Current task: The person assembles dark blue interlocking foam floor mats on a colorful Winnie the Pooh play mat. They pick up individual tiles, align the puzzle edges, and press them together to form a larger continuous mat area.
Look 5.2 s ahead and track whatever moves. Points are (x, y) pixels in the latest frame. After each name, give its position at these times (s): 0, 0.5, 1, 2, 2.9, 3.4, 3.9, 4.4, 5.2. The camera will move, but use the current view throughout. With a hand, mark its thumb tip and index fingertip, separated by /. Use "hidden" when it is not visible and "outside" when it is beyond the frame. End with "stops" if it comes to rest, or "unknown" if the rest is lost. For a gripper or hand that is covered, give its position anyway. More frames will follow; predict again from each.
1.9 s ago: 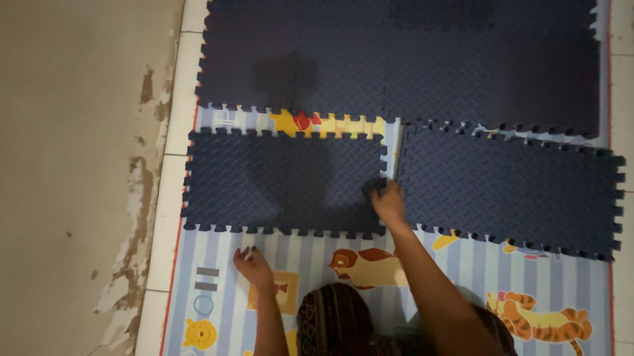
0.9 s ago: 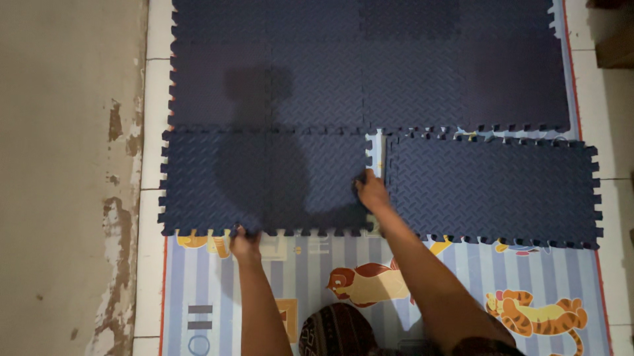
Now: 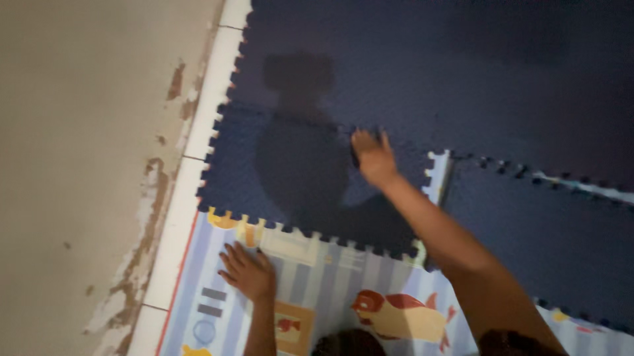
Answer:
dark blue two-tile foam mat section: (550, 242) (550, 242) (550, 242) (550, 242) (550, 242) (553, 253) (594, 324) (593, 269) (516, 212)
dark blue foam edge strip: (447, 203) (447, 203) (447, 203) (447, 203) (447, 203) (492, 265) outside outside outside
left hand: (258, 254)/(233, 246) (258, 254)/(232, 244) (258, 256)/(234, 246) (257, 253)/(232, 244) (403, 251)/(405, 235) (517, 313)/(496, 295) outside outside/(503, 340) (388, 260)/(387, 227)
right hand: (362, 153)/(356, 134) (311, 137)/(310, 123) (284, 129)/(283, 116) (313, 150)/(315, 125) (526, 311)/(501, 299) outside outside outside (564, 277)/(557, 264)

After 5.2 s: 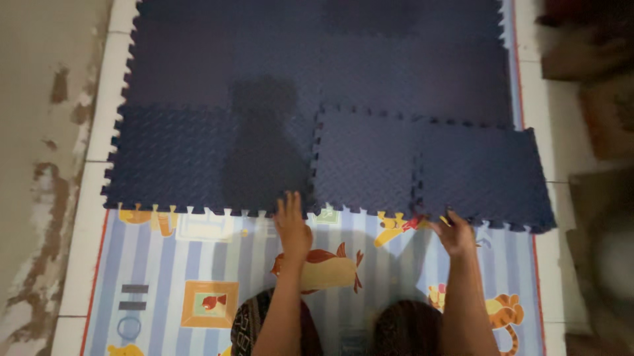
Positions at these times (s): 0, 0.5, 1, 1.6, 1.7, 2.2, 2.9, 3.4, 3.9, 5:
dark blue two-tile foam mat section: (421, 168) (428, 175) (443, 174) (424, 192) (428, 189) (442, 208) (419, 123) (421, 122) (422, 165) (422, 187)
dark blue foam edge strip: (540, 178) (544, 174) (571, 178) (519, 207) (524, 202) (543, 238) (509, 137) (516, 138) (513, 174) hidden
left hand: (303, 224)/(294, 193) (311, 223)/(313, 205) (323, 218)/(316, 190) (327, 210)/(324, 192) (329, 213)/(325, 194) (304, 204)/(325, 209) (282, 200)/(301, 194) (296, 218)/(286, 195) (301, 221)/(286, 191) (294, 201)/(283, 187)
right hand: (449, 208)/(445, 200) (457, 218)/(453, 213) (492, 206)/(483, 194) (429, 230)/(422, 232) (425, 229)/(420, 230) (454, 238)/(457, 235) (424, 185)/(419, 184) (421, 156)/(421, 158) (412, 207)/(411, 208) (507, 127)/(510, 124)

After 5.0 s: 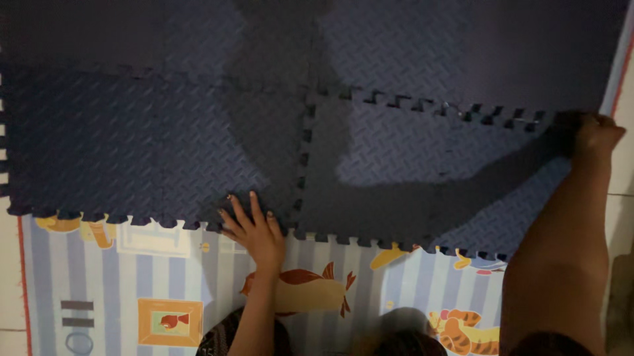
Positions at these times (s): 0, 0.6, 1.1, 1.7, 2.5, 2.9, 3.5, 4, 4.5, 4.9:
dark blue two-tile foam mat section: (441, 178) (440, 179) (441, 182) (441, 194) (439, 172) (425, 177) (429, 171) (440, 172) (427, 185) (425, 177)
dark blue foam edge strip: hidden (568, 209) (563, 219) (587, 221) (575, 188) (574, 192) (574, 192) (574, 192) (567, 186) (576, 172)
left hand: (268, 213)/(254, 194) (298, 230)/(292, 204) (307, 252)/(300, 217) (307, 256)/(301, 218) (286, 240)/(279, 212) (267, 154)/(207, 155) (278, 149)/(197, 153) (279, 154)/(200, 158) (276, 155)/(197, 159) (273, 155)/(195, 160)
right hand: (585, 114)/(590, 108) (480, 253)/(473, 269) (483, 242)/(461, 235) (496, 256)/(495, 248) (518, 234)/(544, 240) (552, 144)/(580, 112) (542, 144)/(570, 120) (538, 147)/(575, 122) (574, 148)/(583, 153) (583, 138)/(586, 142)

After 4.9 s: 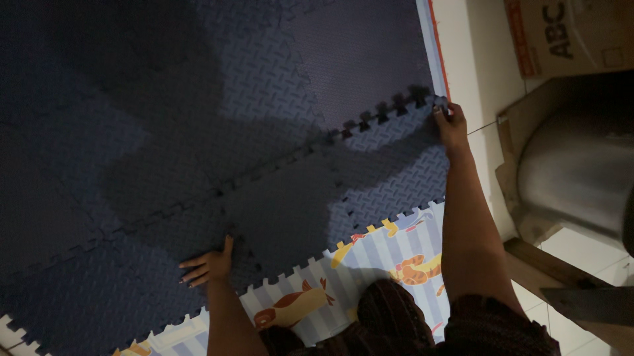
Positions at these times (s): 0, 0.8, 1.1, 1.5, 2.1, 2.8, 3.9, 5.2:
dark blue two-tile foam mat section: (340, 190) (339, 195) (335, 191) (336, 205) (344, 200) (339, 190) (347, 190) (345, 194)
dark blue foam edge strip: (444, 133) (435, 115) (432, 108) (425, 107) (551, 220) (461, 203) stops
left hand: (224, 229)/(169, 267) (226, 232)/(177, 268) (223, 232)/(174, 267) (379, 181)/(390, 147) (372, 176)/(385, 143) (282, 247)/(238, 241) (240, 236)/(188, 259) (249, 237)/(197, 257)
right hand: (436, 111)/(442, 107) (426, 106)/(437, 106) (425, 107)/(438, 104) (431, 110)/(439, 110) (562, 205)/(586, 204) (411, 139)/(422, 110) (362, 162)/(354, 134) (318, 186)/(318, 156)

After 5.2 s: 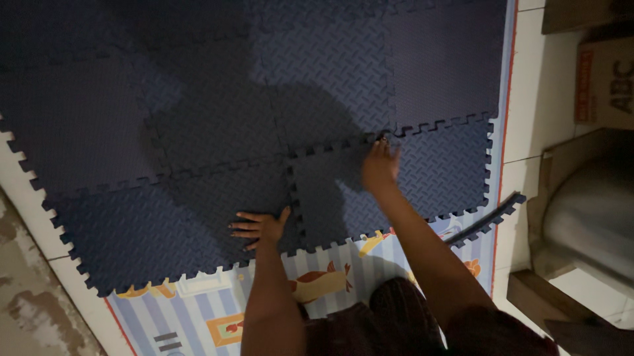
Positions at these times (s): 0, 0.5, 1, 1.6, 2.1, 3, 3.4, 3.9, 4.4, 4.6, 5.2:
right hand: (372, 170)/(379, 143) (306, 186)/(299, 162) (288, 172)/(285, 148) (325, 171)/(318, 146) (321, 168)/(321, 145) (372, 163)/(374, 139) (357, 164)/(357, 137) (329, 170)/(322, 144) (305, 199)/(293, 176) (320, 216)/(309, 194) (464, 160)/(485, 146)

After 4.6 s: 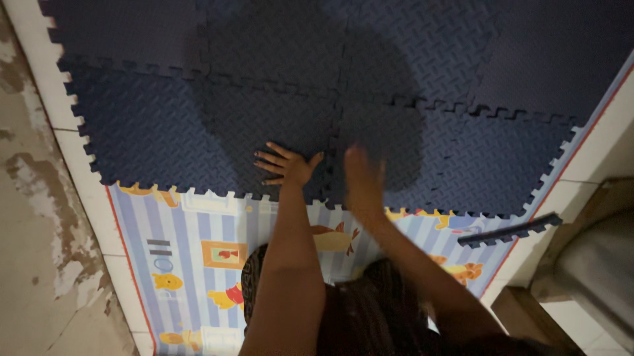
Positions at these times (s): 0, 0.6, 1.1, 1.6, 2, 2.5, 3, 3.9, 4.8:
dark blue two-tile foam mat section: (446, 161) (438, 172) stops
left hand: (321, 156)/(263, 147) (324, 163)/(259, 150) (326, 162)/(261, 150) (323, 161)/(259, 149) (321, 162)/(258, 152) (319, 163)/(257, 150) (302, 143)/(262, 146) (413, 148)/(397, 113) (436, 149)/(425, 80)
right hand: (352, 178)/(349, 151) (517, 167)/(544, 158) (512, 167)/(545, 170) (463, 145)/(482, 119) (454, 146)/(468, 114) (392, 163)/(403, 129) (316, 220)/(324, 180) (467, 195)/(516, 179) (471, 193)/(529, 176)

